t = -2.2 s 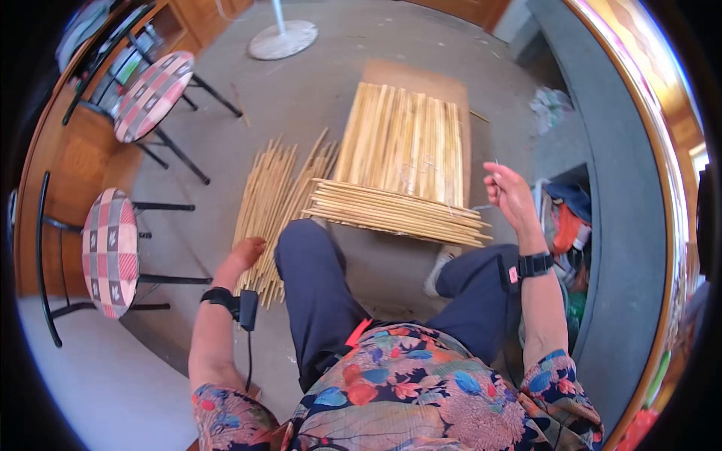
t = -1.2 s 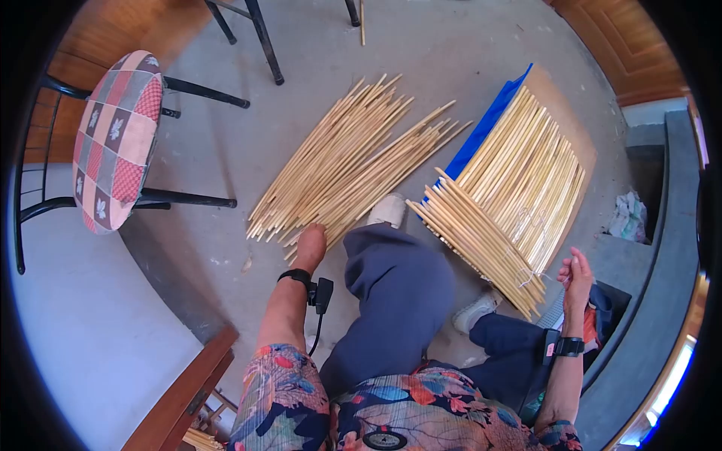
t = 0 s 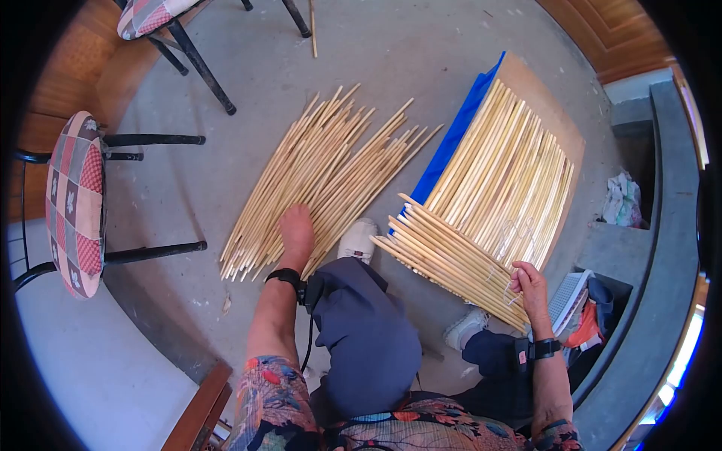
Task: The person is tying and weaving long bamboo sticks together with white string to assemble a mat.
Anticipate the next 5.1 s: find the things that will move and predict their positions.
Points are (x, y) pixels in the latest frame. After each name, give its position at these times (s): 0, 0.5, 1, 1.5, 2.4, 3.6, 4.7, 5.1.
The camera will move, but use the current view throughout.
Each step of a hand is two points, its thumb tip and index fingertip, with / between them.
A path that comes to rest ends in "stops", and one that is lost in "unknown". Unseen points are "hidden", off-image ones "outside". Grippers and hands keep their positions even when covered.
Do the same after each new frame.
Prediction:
bamboo stick: hidden hidden (358, 202) (343, 176) (539, 155) (535, 278) (567, 262) (577, 266)
bamboo stick: hidden hidden (355, 198) (347, 170) (595, 135) (541, 273) (568, 257) (578, 261)
white string with needle: (510, 266) (505, 261) (505, 249) (502, 244) (489, 225) (495, 213) stops
left hand: (302, 217)/(303, 213) (348, 222)/(346, 218) (339, 225)/(338, 223) (318, 235)/(317, 238) (483, 270)/(482, 253) (550, 279)/(551, 255) (548, 240)/(547, 234) (540, 229)/(538, 221)
right hand: (520, 271)/(514, 265) (516, 275)/(510, 269) (514, 271)/(508, 265) (532, 242)/(526, 235) (528, 241)/(525, 232) (536, 333)/(522, 328) (602, 291)/(594, 268) (606, 291)/(603, 275)

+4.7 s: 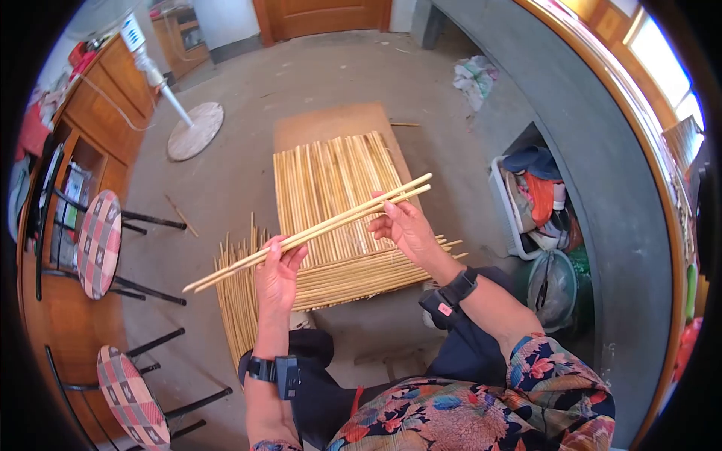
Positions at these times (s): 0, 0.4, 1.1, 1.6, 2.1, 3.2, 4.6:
bamboo stick: (314, 233) (332, 223) (303, 250) (299, 250) (314, 247) (313, 240) (319, 239)
bamboo stick: (309, 231) (328, 221) (308, 244) (441, 160) (337, 227) (318, 233) (326, 232)
left hand: (275, 244)/(283, 238) (274, 242)/(280, 236) (318, 242)/(326, 234) (314, 242)/(317, 231) (305, 243)/(307, 230) (260, 256)/(262, 254) (256, 246)/(271, 240)
right hand: (391, 202)/(374, 197) (390, 199)/(375, 195) (356, 245)/(350, 233) (431, 159)/(426, 154) (362, 217)/(350, 227) (403, 198)/(392, 200) (407, 208)/(396, 206)

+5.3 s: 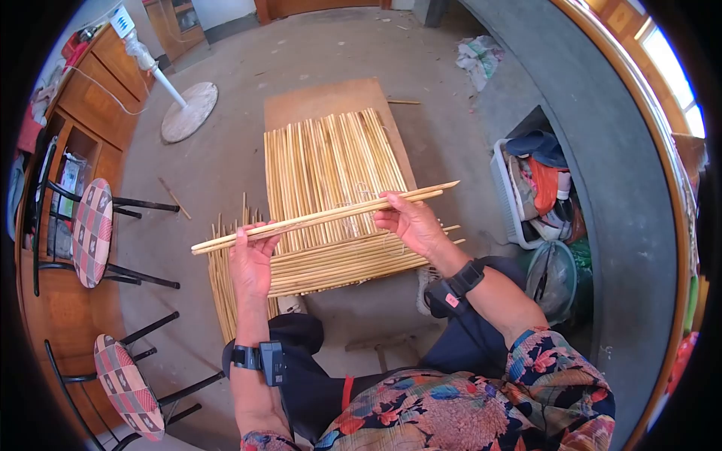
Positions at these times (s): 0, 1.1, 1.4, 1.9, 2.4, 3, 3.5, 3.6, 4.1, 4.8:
bamboo stick: (318, 222) (295, 234) (300, 251) (304, 250) (329, 241) (312, 241) (311, 227) (312, 227) (306, 229) (311, 220)
bamboo stick: (327, 213) (300, 228) (304, 248) (304, 246) (333, 237) (315, 243) (316, 227) (318, 227) (312, 231) (317, 223)
left hand: (240, 229)/(254, 227) (272, 234)/(277, 228) (301, 252)/(304, 244) (310, 254)/(314, 236) (303, 239)/(321, 235) (304, 237)/(320, 233) (273, 233)/(287, 228) (274, 233)/(289, 227) (266, 234)/(280, 225) (207, 240)/(213, 229)
right hand: (396, 196)/(383, 196) (390, 199)/(374, 207) (359, 218)/(354, 220) (346, 245)/(348, 249) (345, 248)/(337, 230) (347, 247)/(337, 229) (399, 194)/(380, 196) (402, 192)/(383, 194) (408, 194)/(398, 196) (416, 187)/(405, 190)

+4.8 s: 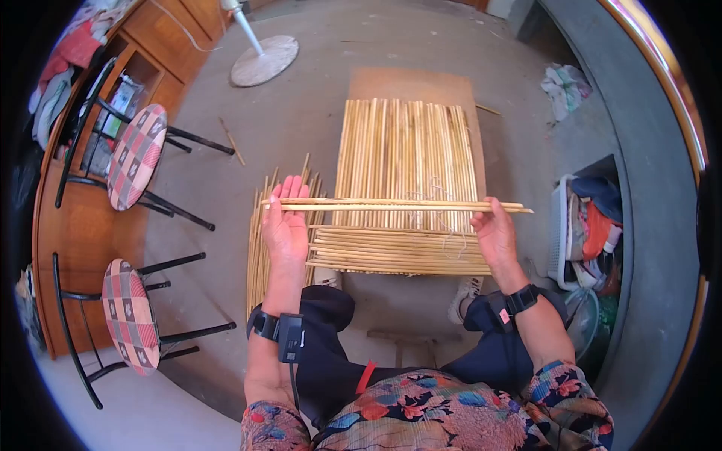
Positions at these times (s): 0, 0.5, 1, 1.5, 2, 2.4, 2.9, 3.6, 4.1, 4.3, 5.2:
bamboo stick: (393, 203) (400, 206) (392, 208) (381, 208) (382, 227) (380, 231) (411, 227) (418, 221) (418, 221) (414, 221) (414, 227)
bamboo stick: (398, 207) (405, 208) (398, 211) (386, 211) (388, 226) (384, 231) (418, 224) (424, 218) (424, 219) (420, 220) (419, 225)
left hand: (274, 193)/(282, 184) (336, 199)/(344, 199) (352, 203)/(357, 200) (350, 203)/(356, 202) (379, 223)/(384, 220) (382, 231)/(389, 226) (382, 218)/(394, 215) (401, 241)/(409, 251) (412, 292)/(405, 299) (412, 297)/(405, 300) (419, 293)/(411, 294)
right hand: (498, 201)/(487, 200) (497, 199)/(487, 197) (490, 204)/(480, 204) (473, 207)/(459, 211) (430, 227)/(425, 243) (426, 239)/(424, 257) (427, 234)/(426, 217) (430, 231)/(431, 215) (431, 229)/(430, 218) (426, 229)/(426, 219) (421, 232)/(420, 224)

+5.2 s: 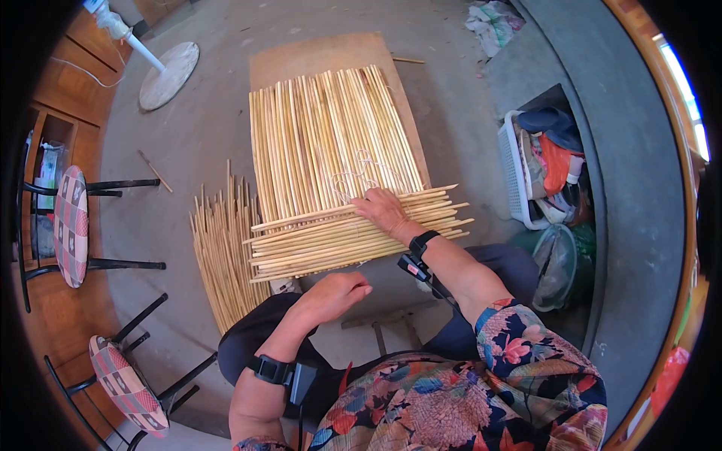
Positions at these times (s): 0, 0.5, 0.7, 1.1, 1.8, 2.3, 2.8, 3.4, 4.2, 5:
bamboo stick: (350, 211) (342, 211) (341, 210) (343, 212) (347, 212) (345, 209) (348, 209) (316, 186) (312, 176) (390, 315)
bamboo stick: (355, 206) (347, 207) (346, 207) (347, 208) (352, 207) (350, 206) (354, 201) (319, 173) (313, 166) (392, 290)
white string with needle: (355, 178) (355, 178) (355, 178) (355, 178) (355, 178) (355, 178) (355, 178) (355, 178) (354, 178) (416, 388)
left hand: (369, 290)/(363, 290) (369, 290)/(364, 287) (369, 290)/(364, 288) (364, 282)/(360, 280) (337, 243)/(334, 242) (332, 211)/(329, 205) (345, 213)/(342, 224) (286, 234)/(293, 244) (291, 217)/(298, 223) (357, 363)/(374, 358)
right hand: (360, 213)/(356, 205) (357, 214)/(351, 206) (358, 213)/(352, 204) (358, 214)/(353, 204) (358, 214)/(353, 205) (357, 213)/(351, 204) (357, 212)/(351, 201) (397, 166)/(399, 145) (370, 180)/(371, 179) (403, 364)/(394, 348)

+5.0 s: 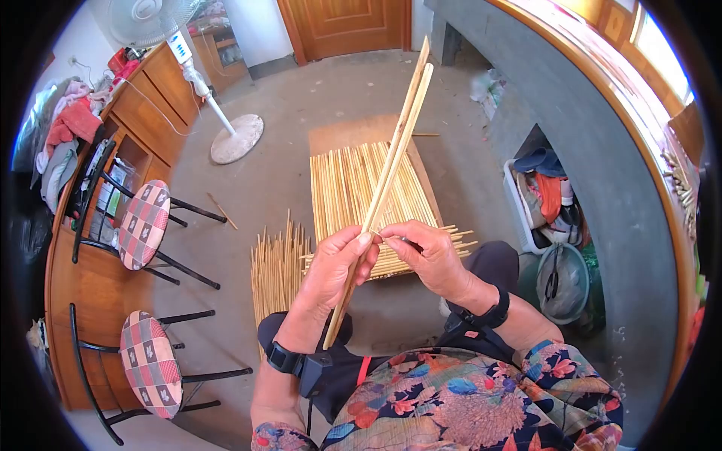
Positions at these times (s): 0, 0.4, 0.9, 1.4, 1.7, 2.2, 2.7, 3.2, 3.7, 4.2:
bamboo stick: (381, 205) (393, 213) (408, 223) (420, 241) (427, 261) (437, 279) (444, 289) (441, 289) (440, 294) (428, 286)
bamboo stick: (380, 189) (390, 199) (406, 208) (420, 226) (430, 248) (441, 266) (447, 278) (444, 278) (444, 283) (429, 276)
white string with needle: (389, 221) (406, 242) (419, 250) (425, 260) (414, 252) (413, 262) (412, 272) (407, 272) stops
left hand: (367, 235)/(377, 243) (374, 255)/(386, 260) (388, 271)/(399, 274) (394, 280)/(398, 283) (397, 292)/(405, 295) (404, 304)/(411, 306) (410, 314)/(417, 316) (405, 317)/(413, 322) (406, 319)/(414, 320) (410, 314)/(414, 318)
right hand: (393, 246)/(387, 234) (409, 271)/(396, 254) (425, 286)/(406, 270) (430, 294)/(413, 280) (426, 299)/(413, 288) (436, 314)/(428, 306) (439, 320)/(432, 314) (434, 321)/(427, 317) (427, 321)/(420, 315) (427, 309)/(422, 300)

